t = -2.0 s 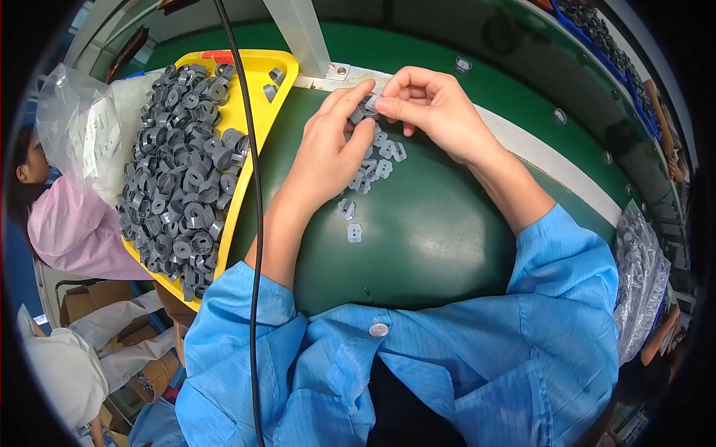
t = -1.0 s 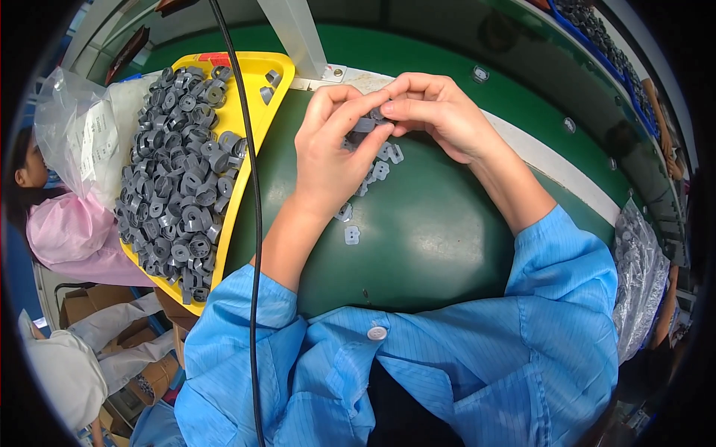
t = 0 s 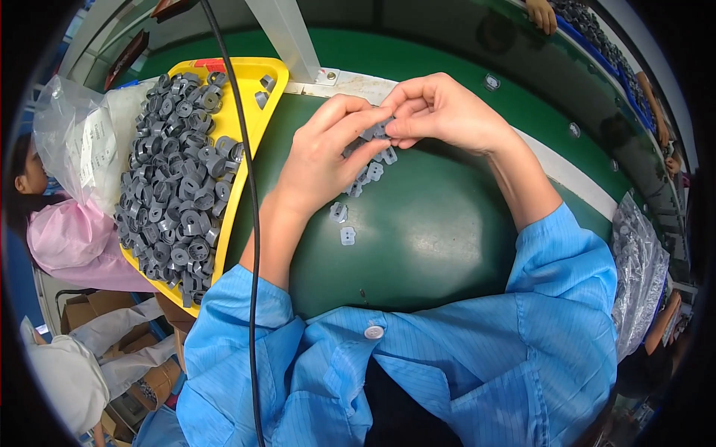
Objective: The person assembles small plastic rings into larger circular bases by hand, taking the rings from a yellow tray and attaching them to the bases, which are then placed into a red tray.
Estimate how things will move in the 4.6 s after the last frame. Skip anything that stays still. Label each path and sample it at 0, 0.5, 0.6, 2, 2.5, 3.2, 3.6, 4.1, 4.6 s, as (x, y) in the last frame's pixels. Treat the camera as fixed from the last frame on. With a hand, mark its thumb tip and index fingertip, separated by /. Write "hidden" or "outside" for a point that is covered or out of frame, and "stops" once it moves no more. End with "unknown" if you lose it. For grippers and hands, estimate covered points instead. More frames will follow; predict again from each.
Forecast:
dark gray round plastic base: (383, 129) (379, 121) (381, 124) (468, 68) stops
dark gray round plastic base: hidden hidden hidden (347, 107) (351, 111) (352, 110) (364, 119) (383, 136) (375, 123)
small pale plastic insert: (381, 130) (378, 122) (380, 125) (468, 68) stops
small pale plastic insert: hidden hidden hidden (384, 117) (359, 112) (352, 112) (365, 122) (382, 135) (406, 114)
left hand: (382, 144)/(386, 112) (384, 134)/(381, 103) (388, 139)/(387, 107) (363, 124)/(357, 92) (374, 123)/(364, 83) (373, 121)/(350, 99) (374, 126)/(366, 98) (381, 150)/(396, 118) (386, 135)/(389, 100)
right hand: (389, 126)/(384, 122) (389, 106)/(381, 99) (384, 118)/(380, 109) (394, 116)/(389, 112) (366, 113)/(368, 112) (363, 116)/(368, 98) (362, 115)/(358, 107) (389, 134)/(383, 128) (381, 117)/(371, 107)

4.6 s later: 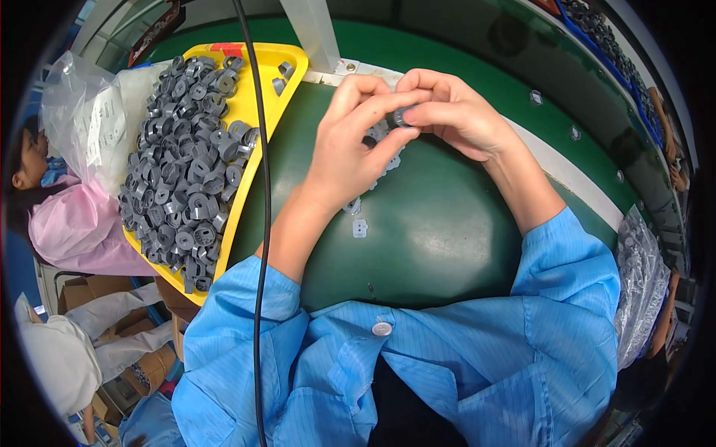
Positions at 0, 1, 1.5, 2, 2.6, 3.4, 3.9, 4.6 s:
dark gray round plastic base: (403, 116) (578, 138) stops
dark gray round plastic base: hidden (365, 149) (389, 118) (394, 109) (405, 126) (544, 106) stops
dark gray round plastic base: hidden hidden hidden hidden hidden (375, 105) (389, 113) (388, 108)
small pale plastic insert: (434, 111) (488, 75) stops
small pale plastic insert: hidden hidden (409, 101) (394, 111) (403, 129) (485, 70) stops
small pale plastic insert: hidden hidden (421, 155) (421, 155) (421, 155) (405, 129) (394, 111) (385, 107)
left hand: (407, 130)/(414, 96) (336, 138)/(345, 123) (397, 134)/(384, 107) (400, 122)/(387, 101) (405, 146)/(408, 118) (373, 122)/(372, 84) (390, 130)/(385, 73) (396, 121)/(370, 78)
right hand: (404, 112)/(394, 102) (383, 120)/(381, 110) (416, 108)/(414, 105) (396, 107)/(400, 96) (409, 133)/(399, 121) (428, 139)/(448, 135) (395, 107)/(400, 106) (396, 109)/(395, 92)

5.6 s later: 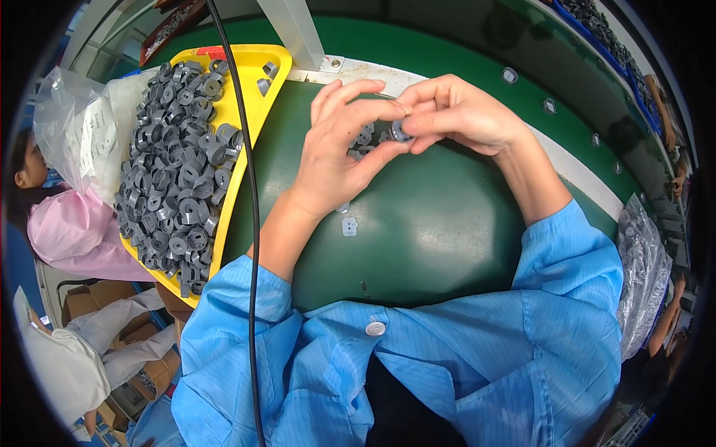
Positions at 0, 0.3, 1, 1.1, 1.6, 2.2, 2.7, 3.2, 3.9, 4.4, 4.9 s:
dark gray round plastic base: (401, 130) (391, 130) (465, 45) (467, 46) (483, 54) stops
dark gray round plastic base: hidden hidden hidden hidden hidden hidden hidden (368, 94) (388, 90) (391, 100) (393, 104)
dark gray round plastic base: hidden hidden hidden hidden hidden hidden hidden (347, 111) (372, 109) (372, 115) (374, 115)
small pale plastic insert: hidden hidden hidden hidden hidden (381, 116) (383, 112) (389, 93) (393, 92) (391, 102) (394, 107)
left hand: (398, 141)/(396, 113) (399, 145)/(399, 119) (223, 94)/(210, 57) (223, 96)/(217, 64) (288, 66)/(261, 64) (330, 92)/(343, 79) (378, 127)/(330, 127) (366, 115)/(349, 96) (390, 111)/(371, 95) (384, 115)/(378, 88) (389, 125)/(389, 95)
right hand: (406, 121)/(391, 116) (406, 126)/(391, 116) (469, 50)/(472, 35) (461, 53)/(461, 37) (371, 131)/(363, 117) (386, 120)/(388, 106) (390, 113)/(391, 103) (393, 92)/(394, 92) (394, 86)/(385, 78) (395, 93)/(388, 88) (399, 109)/(396, 100)

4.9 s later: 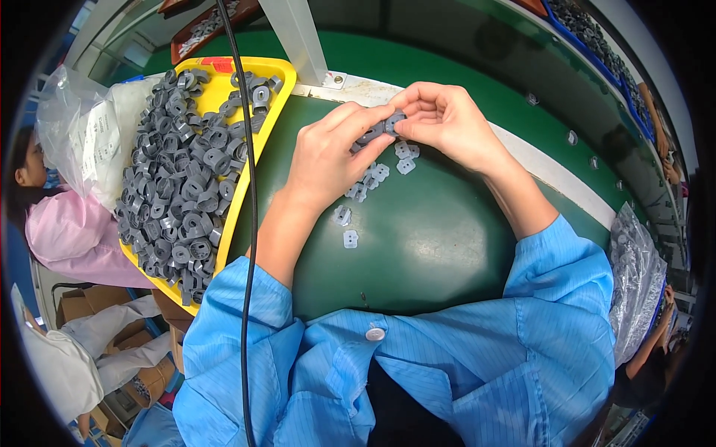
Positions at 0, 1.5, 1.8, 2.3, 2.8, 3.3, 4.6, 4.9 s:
dark gray round plastic base: (395, 122) (526, 115) stops
dark gray round plastic base: (375, 131) (356, 113) (361, 109) (364, 110) (358, 110) (386, 123) (464, 71) (464, 71)
dark gray round plastic base: hidden (333, 125) (339, 125) (351, 129) (342, 130) (363, 137) (360, 122) (375, 130)
small pale plastic insert: hidden (398, 132) (379, 104) (366, 108) (358, 109) (386, 123) (464, 71) (464, 71)
small pale plastic insert: (405, 165) (405, 165) (405, 165) (405, 165) (405, 165) (405, 165) (405, 165) (410, 129)
left hand: (389, 141)/(390, 112) (367, 129)/(356, 97) (376, 123)/(354, 99) (379, 119)/(357, 99) (374, 116)/(351, 103) (396, 137)/(388, 106) (372, 130)/(359, 110) (381, 143)/(378, 116)
right hand: (399, 125)/(396, 117) (407, 134)/(407, 125) (385, 115)/(384, 112) (376, 112)/(377, 100) (371, 116)/(368, 97) (389, 116)/(382, 114) (420, 159)/(430, 140) (420, 134)/(413, 118)

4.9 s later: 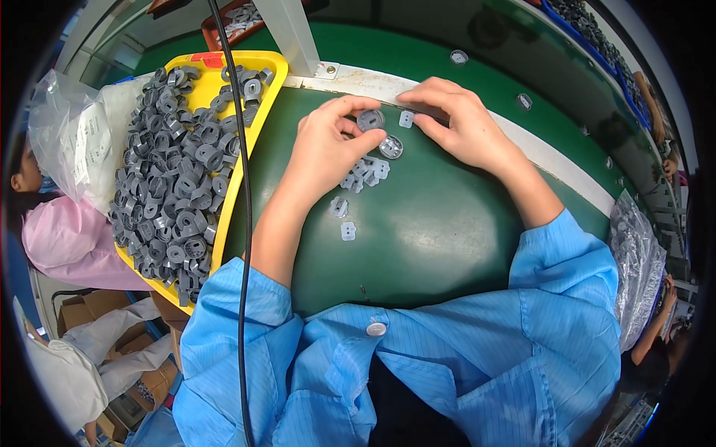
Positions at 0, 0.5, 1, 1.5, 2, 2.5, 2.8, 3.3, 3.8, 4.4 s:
dark gray round plastic base: (370, 120) (371, 106) (381, 107) (383, 114) (384, 116) (411, 139) (403, 125) (463, 66) (476, 73) (476, 73)
dark gray round plastic base: (390, 146) (390, 146) (390, 146) (390, 146) (390, 146) (390, 146) (390, 146) (390, 146) (331, 104) (358, 107)
small pale plastic insert: (406, 118) (372, 104) (377, 107) (380, 116) (379, 119) (401, 142) (395, 128) (434, 100) (476, 73) (476, 73)
small pale plastic insert: hidden hidden hidden hidden hidden hidden hidden hidden (379, 138) (381, 114)
left hand: (377, 134)/(372, 106) (379, 119)/(363, 91) (387, 121)/(378, 88) (386, 132)/(381, 100) (389, 129)/(381, 100) (402, 158)/(409, 127) (398, 148)/(399, 115) (386, 148)/(386, 117) (356, 107)/(350, 86) (373, 121)/(363, 93)
right hand: (416, 123)/(408, 107) (382, 100)/(384, 100) (381, 100)/(379, 96) (392, 117)/(386, 114) (386, 113)/(385, 109) (403, 144)/(399, 139) (402, 123)/(395, 119) (452, 67)/(459, 61) (395, 130)/(394, 112) (386, 119)/(390, 116)

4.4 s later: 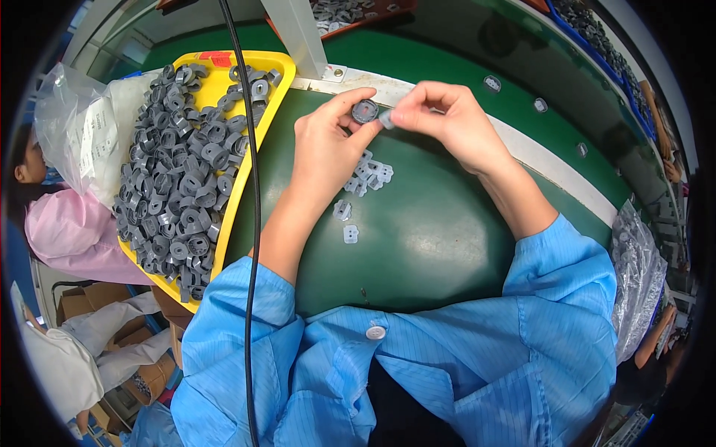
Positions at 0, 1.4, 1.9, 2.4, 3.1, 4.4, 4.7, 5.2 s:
dark gray round plastic base: (365, 111) (395, 135) (395, 142) (402, 159) (488, 73) hidden hidden hidden
small pale plastic insert: (387, 118) (394, 136) (395, 142) (402, 158) hidden hidden hidden hidden
red plastic tray: (341, 13) (341, 13) (341, 13) (341, 13) (341, 13) (427, 47) (371, 138) hidden
left hand: (380, 125)/(370, 97) (397, 146)/(401, 117) (402, 153)/(412, 123) (403, 171)/(415, 143) (373, 125)/(367, 101) (312, 86)/(329, 86) (276, 95)/(325, 101) (328, 107)/(331, 101)
right hand: (392, 123)/(396, 121) (394, 126)/(396, 127) (404, 148)/(402, 129) (409, 161)/(409, 142) (490, 62)/(489, 48) (497, 2)/outside (479, 215)/(439, 197) unknown

